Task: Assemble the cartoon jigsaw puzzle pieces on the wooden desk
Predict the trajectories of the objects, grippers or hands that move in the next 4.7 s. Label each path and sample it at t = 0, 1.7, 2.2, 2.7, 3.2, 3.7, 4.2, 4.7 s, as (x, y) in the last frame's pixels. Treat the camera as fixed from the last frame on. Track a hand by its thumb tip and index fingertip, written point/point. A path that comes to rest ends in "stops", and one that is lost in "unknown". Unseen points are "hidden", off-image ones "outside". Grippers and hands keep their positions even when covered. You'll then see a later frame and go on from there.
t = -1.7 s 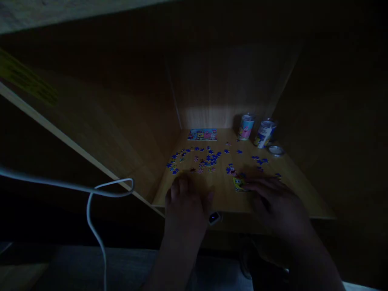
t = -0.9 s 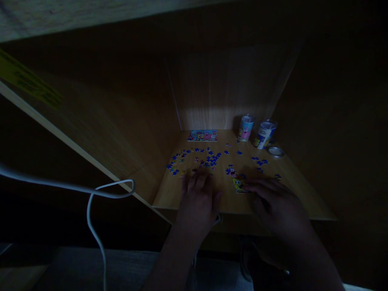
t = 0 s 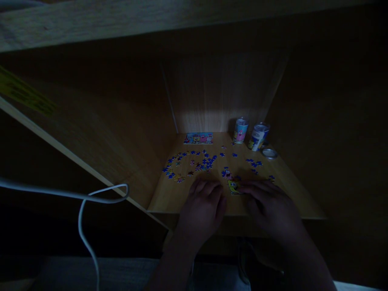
pink and white jigsaw piece: (222, 147) (222, 147) (222, 145) (223, 144) (245, 164) (247, 169) (245, 170) hidden
left hand: (223, 198)/(226, 191) (219, 198)/(219, 208) (220, 198)/(220, 205) (220, 196)/(220, 203) (220, 192)/(221, 200) (234, 204)/(236, 188) (216, 193)/(219, 184) (211, 190)/(211, 195)
right hand: (250, 197)/(238, 192) (229, 145)/(228, 141) (222, 147)/(227, 146) (225, 146)/(228, 146) (248, 169)/(246, 169) (248, 168)/(247, 167) (246, 171)/(245, 168) (246, 169)/(242, 167)

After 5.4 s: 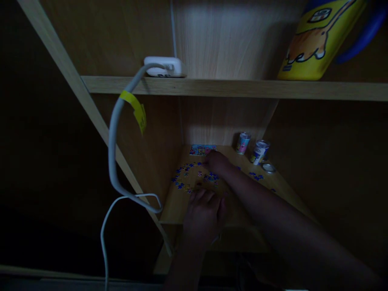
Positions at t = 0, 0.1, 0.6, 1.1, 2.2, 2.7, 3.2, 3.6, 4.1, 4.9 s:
blue-backed cartoon jigsaw piece: (204, 164) (203, 164) (214, 166) (233, 167) (236, 179) stops
left hand: (220, 200)/(221, 208) (220, 201)/(221, 208) (220, 200)/(221, 209) (230, 204)/(232, 203) (247, 220)/(246, 207) (250, 223)/(246, 207) (251, 223)/(246, 207) (251, 223)/(246, 206) (251, 223)/(245, 205) (251, 224)/(244, 196)
right hand: (204, 164)/(204, 159) (204, 165)/(204, 162) (214, 166)/(214, 165) (233, 168)/(230, 167) (237, 180)/(237, 178) (236, 180)/(238, 178) (235, 180)/(237, 178) (236, 180)/(237, 179) (236, 170)/(235, 171) (266, 191)/(259, 187)

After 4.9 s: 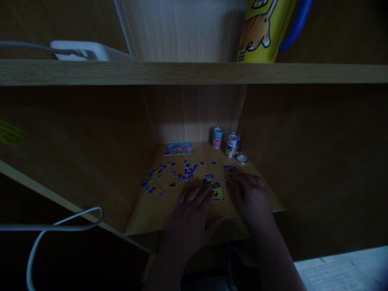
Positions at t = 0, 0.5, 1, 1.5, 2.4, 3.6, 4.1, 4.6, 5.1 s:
left hand: (223, 220)/(216, 193) (224, 224)/(219, 187) (224, 222)/(220, 188) (224, 222)/(219, 190) (225, 222)/(218, 190) (178, 196)/(184, 182) (196, 200)/(200, 190) (200, 202)/(207, 196) (205, 204)/(211, 196)
right hand: (237, 184)/(232, 181) (237, 184)/(232, 178) (235, 184)/(232, 179) (230, 185)/(224, 180) (226, 188)/(221, 185) (228, 189)/(223, 186) stops

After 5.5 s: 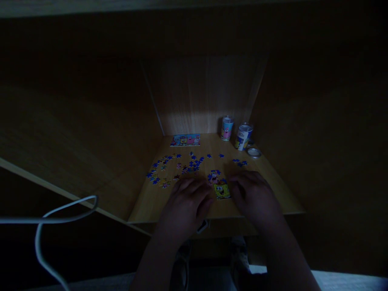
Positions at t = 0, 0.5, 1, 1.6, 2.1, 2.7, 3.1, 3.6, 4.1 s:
left hand: (210, 199)/(216, 191) (209, 200)/(215, 191) (209, 199)/(213, 194) (208, 198)/(213, 199) (208, 197)/(215, 196) (208, 197)/(214, 195) (209, 198)/(216, 196) (206, 197)/(214, 196) (205, 196)/(212, 196)

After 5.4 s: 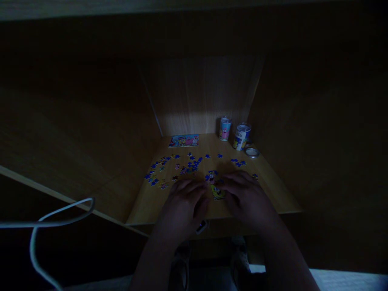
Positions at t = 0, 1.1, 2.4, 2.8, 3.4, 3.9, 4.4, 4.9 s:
left hand: (206, 199)/(212, 193) (206, 196)/(212, 195) (201, 188)/(204, 187) (204, 187)/(207, 186) (204, 190)/(210, 188) (195, 194)/(210, 186) (193, 196)/(208, 182) (195, 194)/(211, 186)
right hand: (228, 192)/(214, 186) (225, 194)/(210, 184) (223, 198)/(211, 188) (224, 198)/(211, 187) (224, 198)/(211, 188) (221, 194)/(212, 181) (221, 195)/(211, 178) (225, 191)/(216, 176)

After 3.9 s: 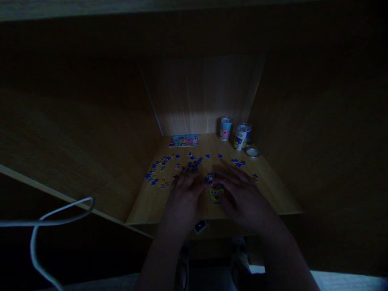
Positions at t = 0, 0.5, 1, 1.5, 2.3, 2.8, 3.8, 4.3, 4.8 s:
small pink jigsaw piece: hidden hidden hidden hidden hidden (199, 194) (200, 193) (203, 192) (207, 192)
left hand: (195, 194)/(210, 186) (193, 196)/(208, 182) (196, 193)/(211, 186) (161, 194)/(172, 183) (191, 193)/(196, 184) (195, 197)/(200, 198) (198, 199)/(198, 194) (201, 199)/(202, 194) (204, 199)/(206, 193)
right hand: (221, 194)/(212, 181) (221, 195)/(211, 178) (226, 191)/(216, 176) (231, 188)/(221, 185) (228, 189)/(221, 188) stops

